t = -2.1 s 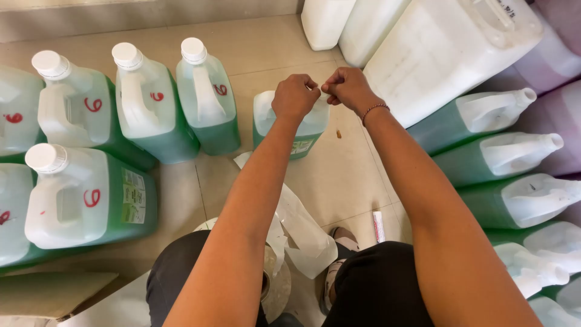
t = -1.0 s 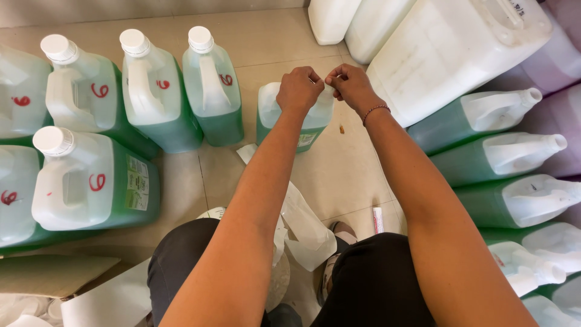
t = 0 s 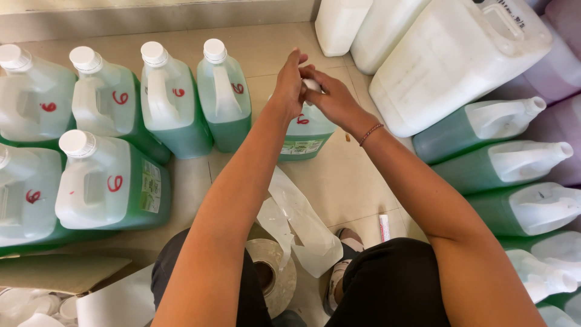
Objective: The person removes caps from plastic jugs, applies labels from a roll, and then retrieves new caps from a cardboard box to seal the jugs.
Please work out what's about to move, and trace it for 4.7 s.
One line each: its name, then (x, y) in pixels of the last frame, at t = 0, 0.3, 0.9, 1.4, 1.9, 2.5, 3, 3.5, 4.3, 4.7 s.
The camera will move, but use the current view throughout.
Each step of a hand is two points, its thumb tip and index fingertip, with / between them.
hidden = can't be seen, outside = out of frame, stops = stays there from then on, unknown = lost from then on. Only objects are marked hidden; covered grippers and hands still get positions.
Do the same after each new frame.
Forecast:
white screw cap: (310, 84) (319, 74) (326, 92) (322, 91) (318, 85) (319, 83) (317, 88) stops
left hand: (295, 50)/(308, 57) (298, 56)/(302, 56) (297, 100)/(290, 93) (299, 114)/(284, 112) stops
right hand: (302, 91)/(294, 74) (306, 78)/(313, 65) (317, 109)/(323, 87) (319, 96)/(319, 80) (306, 86)/(316, 75) (328, 88)/(309, 76) (320, 98)/(311, 78) (322, 98)/(311, 81) (319, 100)/(313, 80) (307, 97)/(325, 82)

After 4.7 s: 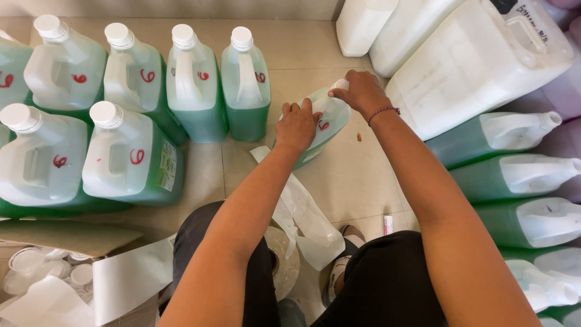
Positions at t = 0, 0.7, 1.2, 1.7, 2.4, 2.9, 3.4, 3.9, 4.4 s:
plastic jug of green liquid: (317, 125) (316, 127) (321, 125) (315, 124) (316, 131) (311, 134) stops
white screw cap: (340, 88) (340, 88) (343, 87) (338, 90) (336, 97) (334, 95) (332, 93) (334, 96) (333, 101)
left hand: (320, 115)/(307, 110) (321, 115)/(306, 111) (324, 117)/(310, 113) (338, 130)/(321, 126) (335, 137)/(322, 128) (339, 139)/(324, 132) (343, 142)/(327, 132) (347, 145)/(329, 133) (347, 148)/(330, 136)
right hand: (328, 96)/(347, 84) (327, 88)/(348, 84) (332, 89)/(350, 82) (326, 94)/(351, 86) (329, 87)/(343, 87) (324, 81)/(337, 84) (324, 91)/(343, 88) (327, 92)/(340, 87) (327, 91)/(345, 95)

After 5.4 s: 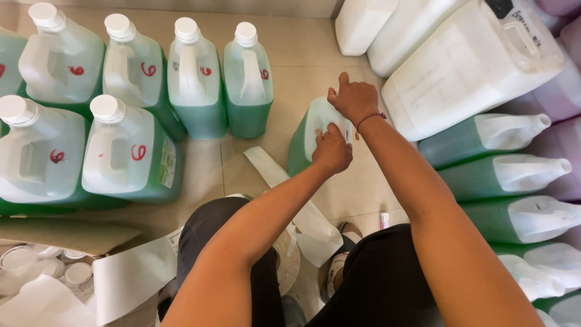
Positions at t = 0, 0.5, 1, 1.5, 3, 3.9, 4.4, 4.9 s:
plastic jug of green liquid: (316, 136) (317, 137) (316, 135) (315, 136) (299, 86) (295, 93) stops
white screw cap: (338, 97) (339, 95) hidden hidden (307, 43) stops
left hand: (350, 147)/(334, 135) (351, 148)/(334, 134) (348, 144)/(332, 131) (349, 147)/(332, 133) (311, 95)/(300, 70) (304, 135)/(290, 109) (314, 165)/(309, 152) (315, 168)/(312, 155)
right hand: (332, 91)/(346, 87) (331, 94)/(348, 92) (333, 86)/(345, 84) (331, 85)/(351, 84) (322, 108)/(302, 115) unknown

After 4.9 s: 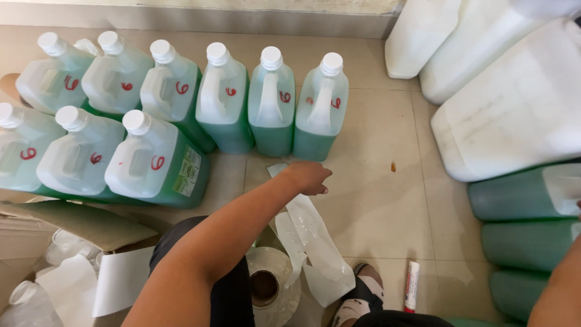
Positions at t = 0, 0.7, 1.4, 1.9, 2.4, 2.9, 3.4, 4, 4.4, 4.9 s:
plastic jug of green liquid: hidden (475, 197) (353, 210) (351, 223) (337, 252) (300, 287) stops
torn white backing paper: (311, 243) (311, 243) (311, 243) (311, 243) (311, 243) (311, 243) (307, 241) (288, 229) (246, 253) (341, 268)
long strip of green labels on white backing: (123, 280) (123, 280) (123, 280) (123, 280) (183, 271) (233, 265) (190, 271) (195, 275) (206, 261) (170, 296)
left hand: (325, 192)/(326, 178) (327, 193)/(330, 176) (319, 181)/(322, 160) (297, 187)/(297, 167) (258, 226)/(245, 205) (247, 230)/(251, 222) (239, 221)/(239, 211) (269, 226)/(278, 216) (289, 236)/(283, 235) (296, 215)/(275, 181)

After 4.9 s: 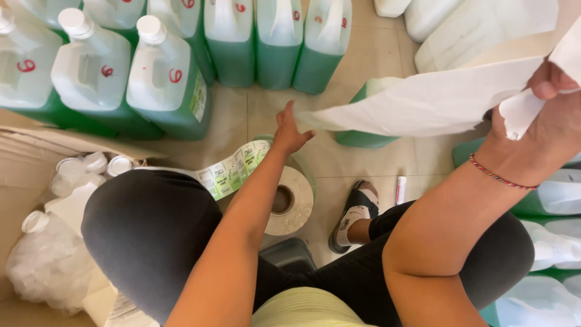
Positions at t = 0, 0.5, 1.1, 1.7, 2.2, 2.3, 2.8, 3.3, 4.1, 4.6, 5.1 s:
torn white backing paper: (436, 102) (330, 188) (316, 216) stops
long strip of green labels on white backing: (229, 170) (229, 170) (229, 170) (134, 156) (215, 82) (229, 104) (276, 80) (298, 96) (291, 141) (291, 144) (288, 152)
green and white sticker label: hidden hidden hidden hidden hidden hidden (279, 78) (307, 97) (318, 113) (317, 119) (316, 122)
left hand: (314, 137)/(294, 103) (327, 194)/(320, 186) (149, 173)/(121, 140) (85, 108)/(78, 121) outside outside outside (296, 52)/(298, 65) (298, 92)/(298, 91) (300, 98)/(297, 92) (301, 100)/(297, 95)
right hand: outside/(556, 49) (340, 132)/(337, 123) (317, 132)/(311, 126) (283, 107)/(278, 102) (231, 28)/(223, 27) (239, 5)/(235, 21) outside (350, 28)/outside (306, 117)/(305, 100) (306, 120)/(307, 108) (305, 122)/(309, 111)

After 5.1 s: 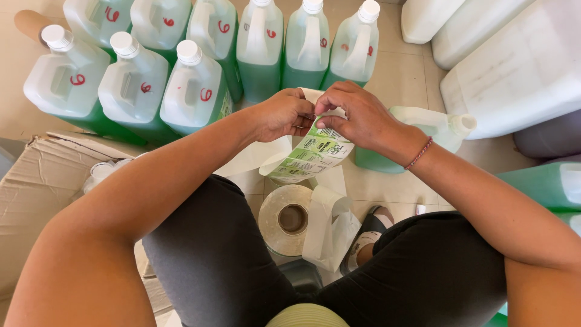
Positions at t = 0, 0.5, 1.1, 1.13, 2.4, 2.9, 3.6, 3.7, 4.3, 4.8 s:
long strip of green labels on white backing: (304, 156) (302, 160) (301, 163) (301, 163) (234, 168) (239, 159) stops
green and white sticker label: (330, 124) (331, 128) (332, 131) (332, 131) (421, 76) (427, 165) (403, 171) (402, 170) (401, 166) (405, 164)
left hand: (317, 108)/(314, 104) (319, 110)/(315, 105) (320, 110)/(322, 105) (320, 110)/(321, 105) (230, 123)/(233, 120) (405, 164)/(403, 139) (383, 164)/(377, 163) (382, 163)/(377, 161) (384, 158)/(376, 157) (386, 156)/(375, 158)
right hand: (320, 126)/(324, 116) (321, 127)/(325, 119) (321, 128)/(326, 120) (321, 128)/(326, 120) (463, 68)/(469, 57) (462, 162)/(461, 158) (425, 173)/(423, 169) (424, 172)/(422, 169) (421, 169)/(420, 166) (421, 169)/(420, 165)

